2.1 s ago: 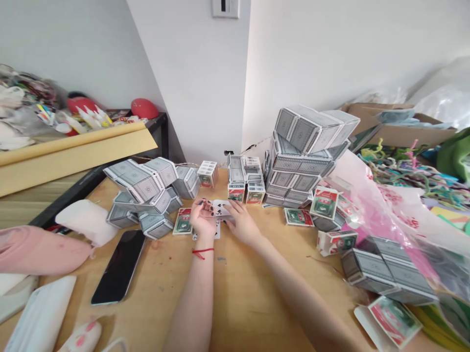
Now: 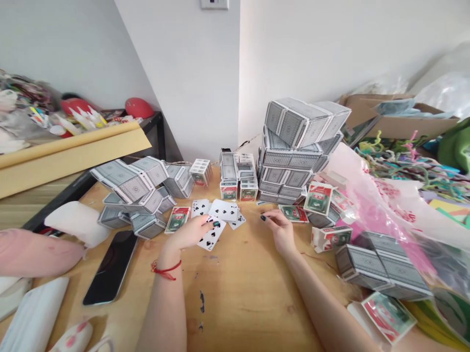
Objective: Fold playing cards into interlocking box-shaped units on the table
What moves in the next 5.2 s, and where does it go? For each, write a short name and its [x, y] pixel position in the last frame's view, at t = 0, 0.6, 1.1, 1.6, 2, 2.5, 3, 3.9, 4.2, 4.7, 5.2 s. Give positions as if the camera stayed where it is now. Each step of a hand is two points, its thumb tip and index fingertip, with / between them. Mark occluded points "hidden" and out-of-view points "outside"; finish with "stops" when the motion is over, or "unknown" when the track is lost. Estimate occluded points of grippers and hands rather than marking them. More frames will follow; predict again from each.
seven of spades playing card: [211, 234] [248, 230] [247, 228] [256, 219] [253, 224] [250, 217] [251, 219] stops
gray-backed playing card: [269, 217] [251, 218] [250, 215] [248, 213] [251, 221] [251, 217] [251, 219] [253, 221] stops
left hand: [217, 227]/[214, 230] [248, 221]/[245, 223] [243, 214]/[247, 214] [241, 218]/[242, 209] [248, 222]/[245, 230] [244, 217]/[247, 218] [244, 217]/[247, 215] [245, 218]/[247, 220] [243, 219]/[249, 217] [251, 222]/[255, 222] [252, 220]/[252, 223]
right hand: [266, 218]/[265, 217] [262, 225]/[258, 224] [256, 222]/[259, 222] [266, 213]/[269, 211] [261, 217]/[263, 217] [260, 218]/[260, 222] [260, 218]/[259, 223] [258, 221]/[258, 224] [260, 220]/[259, 224] [259, 222]/[259, 227] [258, 222]/[258, 228]

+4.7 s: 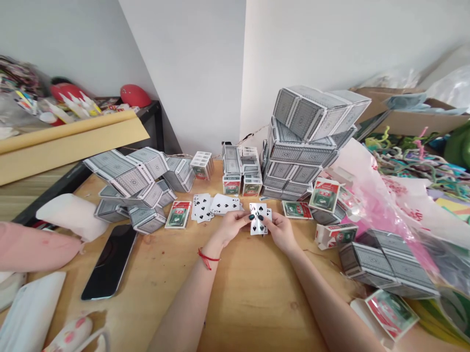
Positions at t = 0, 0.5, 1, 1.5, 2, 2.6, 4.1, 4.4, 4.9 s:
left hand: [255, 218]/[258, 218] [255, 216]/[255, 219] [249, 214]/[253, 217] [250, 213]/[249, 222] [250, 213]/[247, 223] [251, 214]/[247, 227] [251, 218]/[253, 218] stops

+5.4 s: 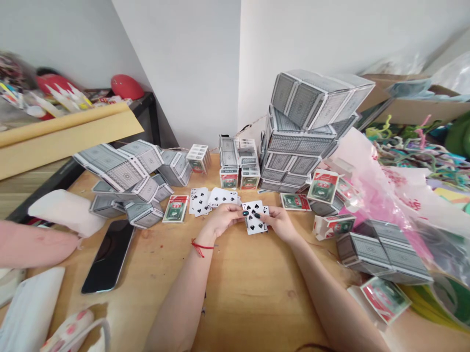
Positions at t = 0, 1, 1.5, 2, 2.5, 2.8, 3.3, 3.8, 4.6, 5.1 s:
seven of spades playing card: [254, 217] [253, 215] [255, 211] [254, 212] [258, 209] [258, 209] [261, 205] [260, 205] [257, 212] [258, 211]
gray-backed playing card: [256, 215] [255, 216] [258, 212] [257, 214] [260, 210] [260, 211] [263, 207] [262, 207] [259, 212] [260, 211]
left hand: [249, 215]/[247, 215] [243, 210]/[241, 214] [249, 206]/[246, 217] [247, 206]/[243, 216] [253, 207]/[250, 215] [253, 206]/[247, 216] [254, 207]/[250, 216] stops
right hand: [258, 217]/[257, 219] [255, 216]/[260, 223] [258, 213]/[261, 219] [257, 213]/[259, 219] [262, 208]/[260, 213] [261, 208]/[262, 215] [265, 206]/[265, 211] [264, 207]/[265, 213] [262, 211]/[264, 217] [262, 210]/[262, 215]

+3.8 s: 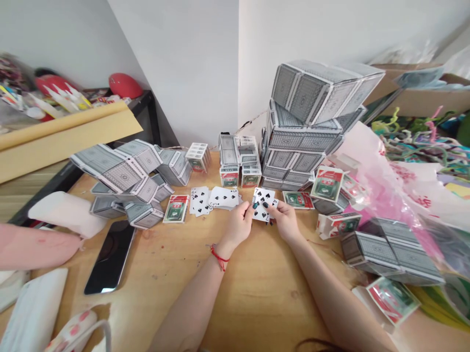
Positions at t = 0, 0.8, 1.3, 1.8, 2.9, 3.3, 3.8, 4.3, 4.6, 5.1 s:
seven of spades playing card: [262, 204] [259, 211] [260, 210] [265, 203] [259, 204] [259, 203] [265, 205] [276, 206] [264, 204] [268, 204]
gray-backed playing card: [264, 206] [261, 211] [262, 210] [267, 205] [260, 205] [261, 205] [266, 206] [277, 205] [265, 205] [269, 203]
left hand: [255, 207]/[248, 218] [258, 208]/[246, 221] [258, 207]/[246, 219] [261, 211]/[251, 218] [253, 205]/[251, 212] [252, 206]/[253, 210] [258, 211]/[260, 213] [267, 218]/[275, 214] [257, 209]/[259, 202] [261, 214]/[268, 207]
right hand: [266, 206]/[267, 212] [264, 210]/[266, 216] [264, 209]/[264, 214] [268, 205]/[269, 209] [266, 206]/[265, 205] [266, 206]/[262, 203] [267, 205]/[264, 202] [272, 209]/[270, 204] [268, 205]/[266, 198] [269, 203]/[265, 199]

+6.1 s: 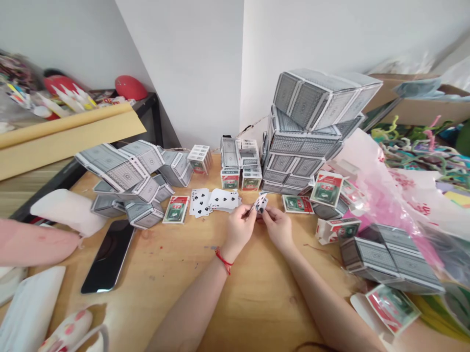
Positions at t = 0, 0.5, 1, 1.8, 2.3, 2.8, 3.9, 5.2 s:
seven of spades playing card: [261, 203] [258, 203] [255, 205] [254, 209] [251, 210] [260, 209] [256, 212] [256, 214]
gray-backed playing card: [261, 205] [260, 205] [259, 206] [257, 210] [253, 211] [262, 208] [257, 212] [257, 214]
left hand: [255, 211]/[257, 212] [254, 208]/[255, 211] [252, 208]/[252, 208] [267, 216]/[263, 207] [264, 211]/[260, 212] [257, 208]/[257, 204] [250, 211]/[252, 195] [250, 211]/[252, 197]
right hand: [262, 211]/[258, 208] [264, 212]/[260, 207] [268, 208]/[262, 211] [258, 217]/[250, 222] [253, 220]/[249, 232] [263, 213]/[256, 219] [264, 215]/[264, 198] [263, 215]/[263, 200]

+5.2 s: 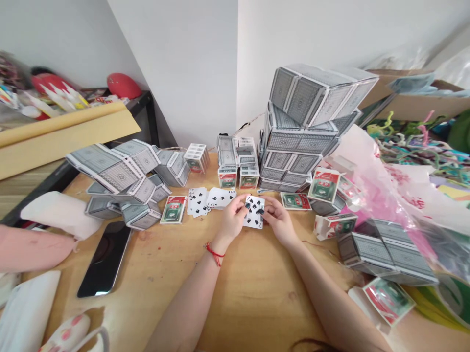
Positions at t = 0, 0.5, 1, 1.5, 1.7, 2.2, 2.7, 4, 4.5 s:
seven of spades playing card: [254, 212] [255, 212] [256, 214] [257, 217] [256, 218] [253, 223] [247, 232] [250, 216] [250, 210]
gray-backed playing card: [255, 212] [256, 212] [256, 214] [257, 217] [256, 218] [253, 222] [248, 231] [250, 216] [250, 210]
left hand: [248, 209]/[250, 196] [250, 208]/[250, 195] [249, 208]/[251, 207] [250, 209]/[253, 207] [248, 210]/[252, 208] [249, 212]/[249, 214] [246, 217]/[248, 219] [255, 207]/[254, 208] [252, 205]/[250, 199]
right hand: [262, 213]/[261, 198] [264, 211]/[260, 203] [264, 210]/[261, 206] [265, 210]/[263, 208] [264, 211]/[262, 209] [265, 216]/[262, 214] [256, 222]/[250, 229] [253, 218]/[247, 218] [259, 212]/[253, 208]

